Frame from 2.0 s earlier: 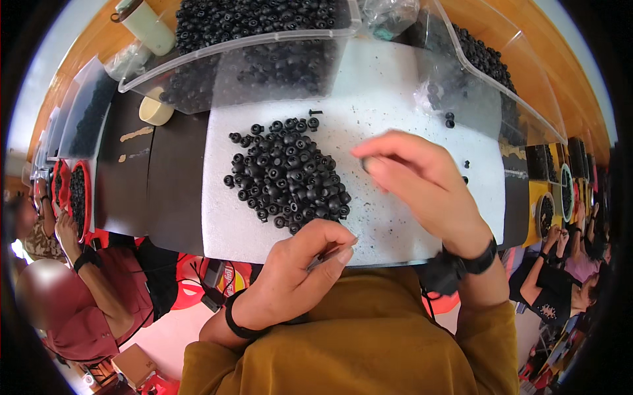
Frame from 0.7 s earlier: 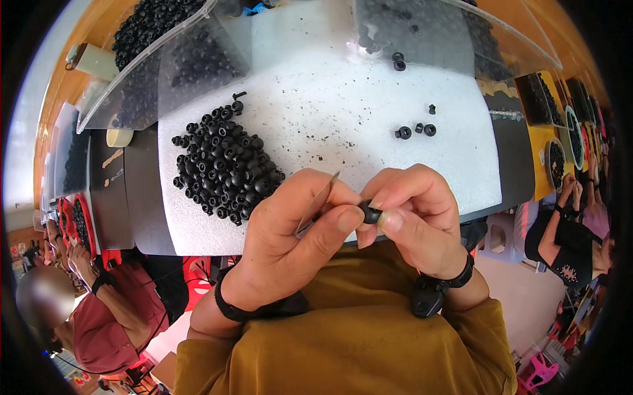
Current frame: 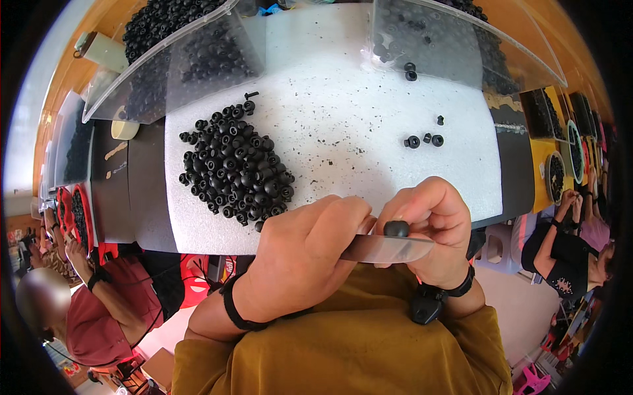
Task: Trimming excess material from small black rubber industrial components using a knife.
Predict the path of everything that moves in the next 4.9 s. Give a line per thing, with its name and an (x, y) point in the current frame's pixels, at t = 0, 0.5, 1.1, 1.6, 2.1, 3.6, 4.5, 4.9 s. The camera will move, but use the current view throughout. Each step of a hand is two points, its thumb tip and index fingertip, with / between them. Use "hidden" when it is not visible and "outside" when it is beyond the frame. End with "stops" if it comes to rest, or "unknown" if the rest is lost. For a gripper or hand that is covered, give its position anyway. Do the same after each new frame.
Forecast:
small steel knife: (384, 249) (390, 233) (315, 231) (274, 243) (280, 246) (350, 225) (289, 252) (277, 255)
black rubber ball component: (397, 230) (406, 221) hidden hidden hidden hidden hidden hidden
black rubber ball component: (249, 107) (249, 107) (249, 107) (248, 110) (264, 107) (359, 253) hidden hidden
black rubber ball component: (237, 112) (237, 112) (237, 112) (237, 112) (237, 112) (237, 112) (237, 112) (249, 104)
left hand: (354, 235)/(361, 214) (357, 220)/(357, 202) (302, 240)/(305, 231) (265, 249)/(268, 241) (273, 249)/(276, 238) (326, 220)/(327, 203) (283, 252)/(288, 240) (270, 254)/(274, 241)
right hand: (402, 251)/(405, 212) (404, 257)/(412, 217) (406, 15)/outside (262, 114)/(254, 106) (270, 110)/(276, 102) (358, 287)/(371, 251) (255, 111)/(239, 105) (259, 109)/(255, 101)

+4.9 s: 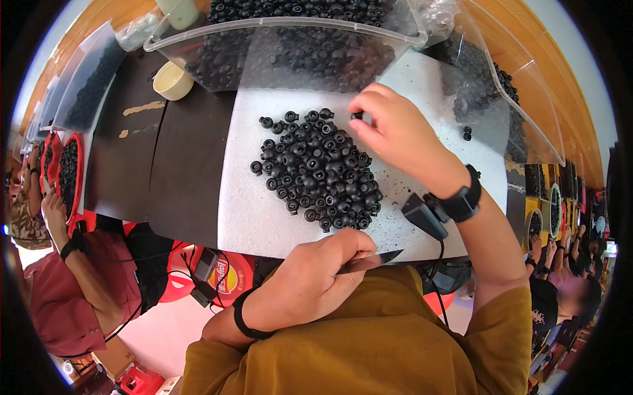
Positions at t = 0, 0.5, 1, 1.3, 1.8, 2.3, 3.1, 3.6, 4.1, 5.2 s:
small steel knife: (372, 262) (398, 266) (434, 260) (439, 260) (441, 259) (442, 261) (407, 267) (388, 281) (389, 269) (432, 258)
black rubber ball component: (357, 117) (431, 229) (458, 241) (459, 245) (457, 244) (461, 247) hidden hidden hidden hidden
black rubber ball component: hidden hidden hidden hidden hidden hidden (383, 196) (383, 196) (385, 199) (487, 236)
left hand: (364, 261)/(369, 249) (393, 269)/(400, 255) (415, 256)/(429, 237) (421, 253)/(433, 234) (419, 254)/(432, 235) (421, 248)/(431, 233) (391, 270)/(395, 260) (372, 284)/(374, 273) (374, 272)/(377, 264) (418, 253)/(424, 243)
right hand: (362, 124)/(357, 115) (448, 227)/(436, 212) (470, 247)/(465, 231) (463, 264)/(470, 236) (450, 268)/(468, 236) (456, 277)/(471, 246) (439, 165)/(443, 143) (380, 214)/(388, 202) (380, 209)/(387, 199) (461, 258)/(467, 234)

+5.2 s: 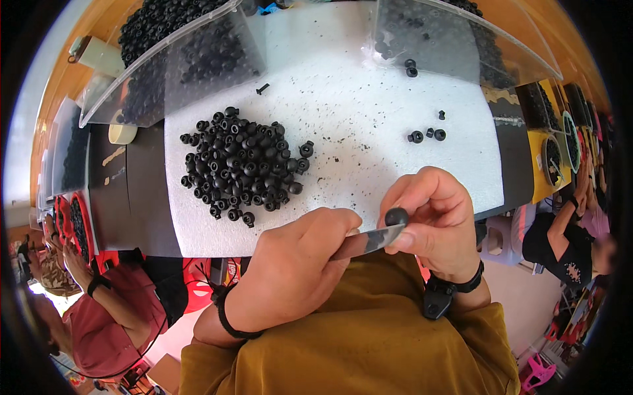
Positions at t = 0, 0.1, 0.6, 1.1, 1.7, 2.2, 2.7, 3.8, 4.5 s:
small steel knife: (368, 242) (371, 242) (383, 246) (352, 214) (354, 240) (337, 218) (325, 237) (361, 259) (367, 229)
black rubber ball component: (396, 217) (396, 220) (393, 230) (406, 245) (363, 247) (378, 230) hidden hidden hidden
black rubber ball component: (307, 149) (307, 149) (307, 149) (307, 149) (307, 149) (307, 149) (307, 149) (369, 233) (388, 252)
left hand: (349, 238)/(350, 226) (347, 232)/(354, 223) (355, 238)/(358, 225) (338, 218)/(339, 209) (355, 251)/(352, 247) (352, 232)/(354, 241) (331, 248)/(335, 251) (335, 245)/(335, 233) (339, 230)/(338, 216)
right hand: (396, 243)/(400, 208) (395, 245)/(403, 212) (391, 256)/(401, 225) (406, 265)/(411, 231) (378, 258)/(378, 234) (381, 251)/(388, 223) (398, 84)/(402, 39) (378, 255)/(378, 218) (389, 282)/(391, 248)

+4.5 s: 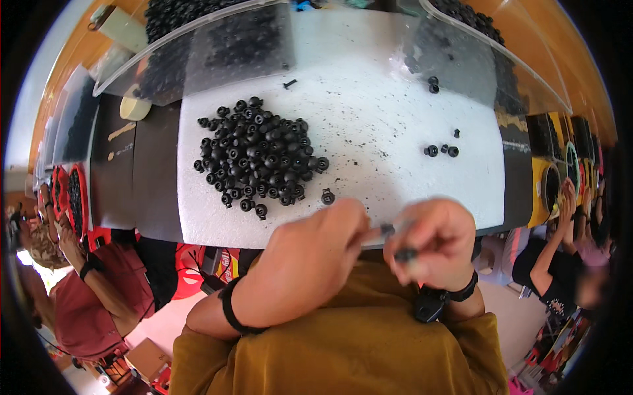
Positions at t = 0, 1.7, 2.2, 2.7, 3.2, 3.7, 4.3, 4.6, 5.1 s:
small steel knife: (381, 233) (380, 253) (365, 260) (351, 242) (333, 219) (358, 239) (383, 243) (368, 237) (364, 240)
black rubber ball component: (405, 255) (534, 29) hidden hidden hidden hidden hidden hidden hidden
black rubber ball component: (322, 164) (322, 164) (320, 166) (370, 191) (376, 227) (399, 213) (382, 231) (388, 222) (396, 230)
left hand: (352, 231)/(355, 218) (368, 267)/(365, 266) (350, 273)/(346, 267) (334, 247)/(336, 247) (359, 234)/(357, 226) (357, 235)/(364, 223) (362, 240)/(371, 218) (362, 238)/(368, 215) (367, 247)/(374, 227)
right hand: (401, 284)/(408, 251) (556, 74)/(551, 51) (334, 173)/(330, 158) (370, 206)/(365, 177) (380, 242)/(371, 215) (413, 219)/(405, 196) (394, 243)/(388, 219) (394, 237)/(394, 217) (398, 247)/(399, 218)

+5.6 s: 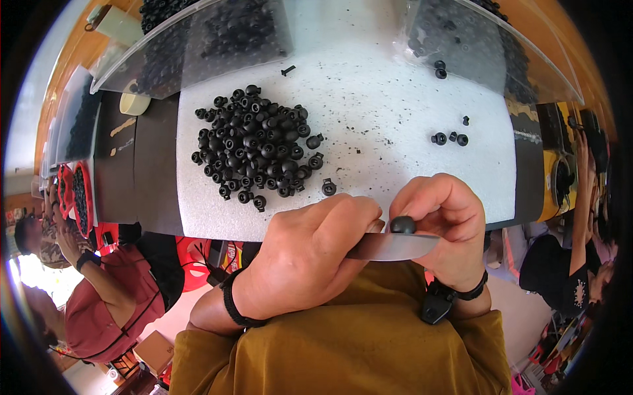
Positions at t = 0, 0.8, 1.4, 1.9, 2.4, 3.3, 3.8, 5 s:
small steel knife: (390, 247) (361, 213) (324, 246) (246, 211) (252, 215) (376, 232) (393, 249) (360, 226)
black rubber ball component: (403, 226) (426, 245) (360, 259) hidden hidden hidden hidden hidden
black rubber ball component: (328, 188) (328, 188) (328, 188) (328, 188) (331, 185) (400, 226) (409, 230) (406, 251)
left hand: (362, 239)/(372, 217) (350, 215)/(355, 206) (340, 258)/(341, 251) (274, 222)/(282, 224) (276, 221)/(288, 224) (370, 230)/(370, 225) (366, 242)/(367, 225) (367, 246)/(370, 248)
right hand: (404, 246)/(408, 211) (417, 267)/(433, 232) (375, 268)/(380, 236) (408, 116)/(410, 77) (343, 192)/(331, 176) (391, 245)/(409, 208) (405, 257)/(414, 213) (396, 277)/(413, 233)

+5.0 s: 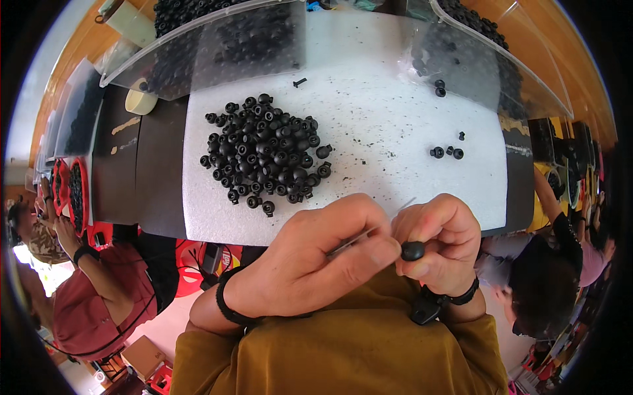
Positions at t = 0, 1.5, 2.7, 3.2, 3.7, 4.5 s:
small steel knife: (371, 229) (331, 249) (391, 250) (370, 206) (345, 235) (327, 251)
black rubber ball component: (324, 170) (324, 167) (403, 231) (417, 275) (531, 46) hidden
left hand: (378, 247)/(379, 249) (327, 258)/(329, 256) (371, 240)/(372, 226) (350, 205)/(354, 205) (338, 239)/(341, 239) (323, 250)/(325, 244)
right hand: (403, 275)/(419, 235) (335, 175)/(330, 163) (399, 255)/(407, 219) (401, 300)/(417, 264) (524, 66)/(533, 45) (334, 169)/(329, 153)

